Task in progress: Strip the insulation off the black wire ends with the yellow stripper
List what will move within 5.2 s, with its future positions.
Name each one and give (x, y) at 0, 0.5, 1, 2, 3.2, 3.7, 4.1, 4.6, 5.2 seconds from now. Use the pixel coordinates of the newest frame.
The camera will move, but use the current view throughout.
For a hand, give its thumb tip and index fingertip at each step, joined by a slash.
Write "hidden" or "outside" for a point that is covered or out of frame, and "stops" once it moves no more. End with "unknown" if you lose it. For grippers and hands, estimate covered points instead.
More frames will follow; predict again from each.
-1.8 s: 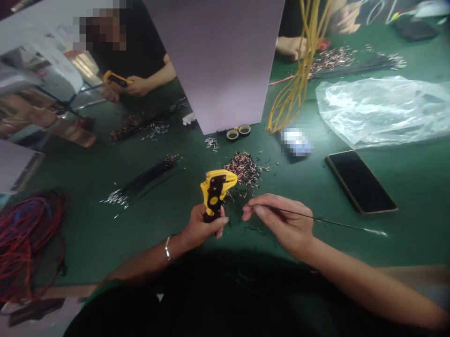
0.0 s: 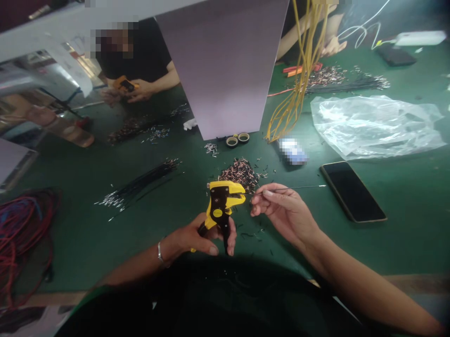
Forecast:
yellow and black wire stripper: (219, 209) (217, 208) (216, 208) (211, 198) (208, 187) (210, 189) (210, 189) (213, 194) (214, 193)
thin black wire: (288, 188) (284, 189) (284, 189) (289, 186) (302, 189) (308, 190) (291, 201) (290, 202) (317, 195)
left hand: (219, 257)/(234, 234) (221, 254)/(232, 234) (226, 246)/(227, 237) (224, 231)/(222, 224) (221, 215)/(220, 208) (223, 219)/(225, 207) (224, 220)/(224, 209) (227, 226)/(226, 216) (224, 219)/(224, 213)
right hand: (262, 193)/(260, 193) (262, 193)/(261, 194) (261, 193)/(260, 194) (263, 188)/(261, 189) (255, 198)/(254, 199) (262, 193)/(260, 194) (245, 213)/(244, 213) (245, 212)/(244, 213) (259, 201)/(257, 202)

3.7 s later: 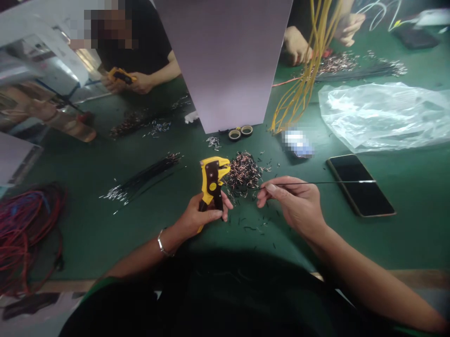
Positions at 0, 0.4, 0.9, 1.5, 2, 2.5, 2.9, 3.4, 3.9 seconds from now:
yellow and black wire stripper: (212, 183) (212, 183) (215, 187) (216, 187) (219, 190) (221, 192) (226, 198) stops
thin black wire: (315, 183) (297, 195) (295, 195) (324, 189) (338, 198) (341, 228) (313, 252) (305, 254) (296, 252)
left hand: (226, 213)/(227, 200) (227, 214)/(226, 202) (230, 220)/(229, 209) (227, 213)/(226, 207) (227, 226)/(234, 210) (230, 230)/(236, 211) (234, 233)/(239, 216) (235, 232)/(237, 222) (236, 228)/(231, 223)
right hand: (266, 187)/(263, 187) (248, 207)/(247, 207) (248, 206)/(246, 206) (262, 195)/(261, 195) (275, 185)/(272, 181) (267, 201)/(258, 198) (255, 210)/(242, 208) (251, 215)/(239, 212) (248, 216)/(237, 212)

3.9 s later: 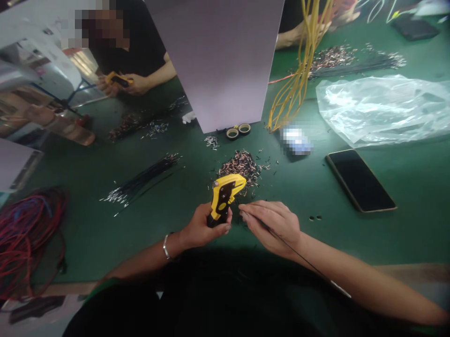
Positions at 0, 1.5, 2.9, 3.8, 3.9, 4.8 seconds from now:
yellow and black wire stripper: (223, 200) (223, 202) (221, 202) (215, 193) (218, 192) (210, 188)
thin black wire: (294, 250) (292, 188) (293, 191) (286, 185) (290, 186) (293, 183)
left hand: (234, 227)/(230, 222) (225, 243)/(236, 226) (230, 235)/(229, 229) (227, 222)/(223, 218) (225, 219)/(222, 215) (217, 227)/(225, 211)
right hand: (246, 214)/(235, 211) (257, 187)/(254, 187) (254, 188)/(252, 189) (255, 184)/(256, 189) (258, 183)/(259, 187) (260, 181)/(261, 183)

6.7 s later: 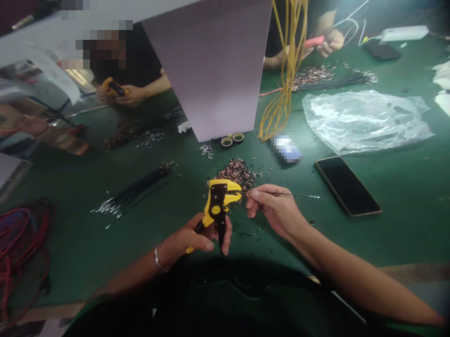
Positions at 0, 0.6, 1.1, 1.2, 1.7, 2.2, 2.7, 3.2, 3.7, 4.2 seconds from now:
yellow and black wire stripper: (216, 207) (215, 207) (213, 206) (213, 206) (214, 206) (212, 204) (206, 196) (208, 199) (214, 205) (214, 205)
left hand: (213, 251)/(230, 229) (217, 247)/(228, 230) (218, 245)/(227, 230) (218, 245)/(227, 229) (224, 237)/(220, 232) (225, 233)/(221, 229) (216, 228)/(217, 219) (215, 236)/(224, 217) (214, 245)/(228, 226) (215, 245)/(228, 229)

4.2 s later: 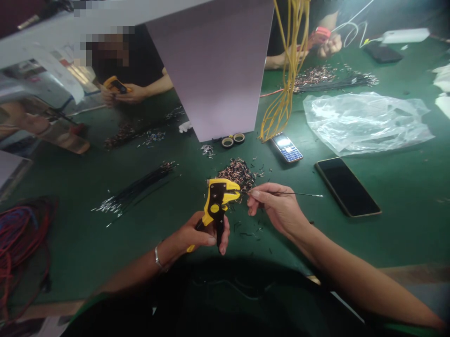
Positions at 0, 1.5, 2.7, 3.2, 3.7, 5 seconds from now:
yellow and black wire stripper: (214, 205) (214, 205) (204, 198) (196, 190) (199, 192) (216, 206)
thin black wire: (281, 193) (277, 192) (274, 190) (259, 203) (260, 205) (263, 207)
left hand: (216, 244)/(228, 229) (223, 236)/(220, 233) (211, 231)/(219, 217) (208, 221)/(216, 205) (210, 224)/(217, 210) (222, 244)/(228, 221)
right hand: (252, 193)/(253, 195) (249, 194)/(251, 197) (248, 190)/(249, 192) (234, 211)/(237, 213) (235, 213)/(239, 215) (236, 212)/(235, 210)

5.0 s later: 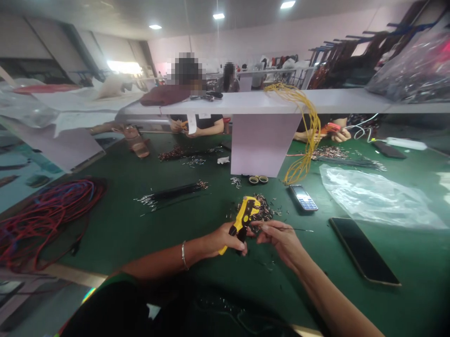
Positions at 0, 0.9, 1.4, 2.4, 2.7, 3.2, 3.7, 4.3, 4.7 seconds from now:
yellow and black wire stripper: (243, 218) (252, 225) (252, 225) (247, 216) (245, 212) (246, 213) (249, 217) (251, 221) (250, 222)
thin black wire: (283, 228) (277, 228) (278, 228) (304, 224) (312, 231) (312, 238) (311, 238) (308, 243) (305, 244)
left hand: (244, 250)/(250, 235) (248, 261)/(255, 246) (249, 265)/(259, 248) (240, 256)/(259, 230) (240, 252)/(257, 226) (242, 253)/(258, 227) (245, 257)/(260, 231) (247, 258)/(260, 237) (249, 257)/(257, 240)
right hand: (260, 227)/(258, 227) (261, 226)/(260, 229) (263, 227)/(262, 228) (277, 220)/(276, 221) (279, 221)/(278, 220) (275, 223)/(272, 228) (274, 224)/(270, 233) (269, 228)/(266, 237) (268, 229)/(265, 238)

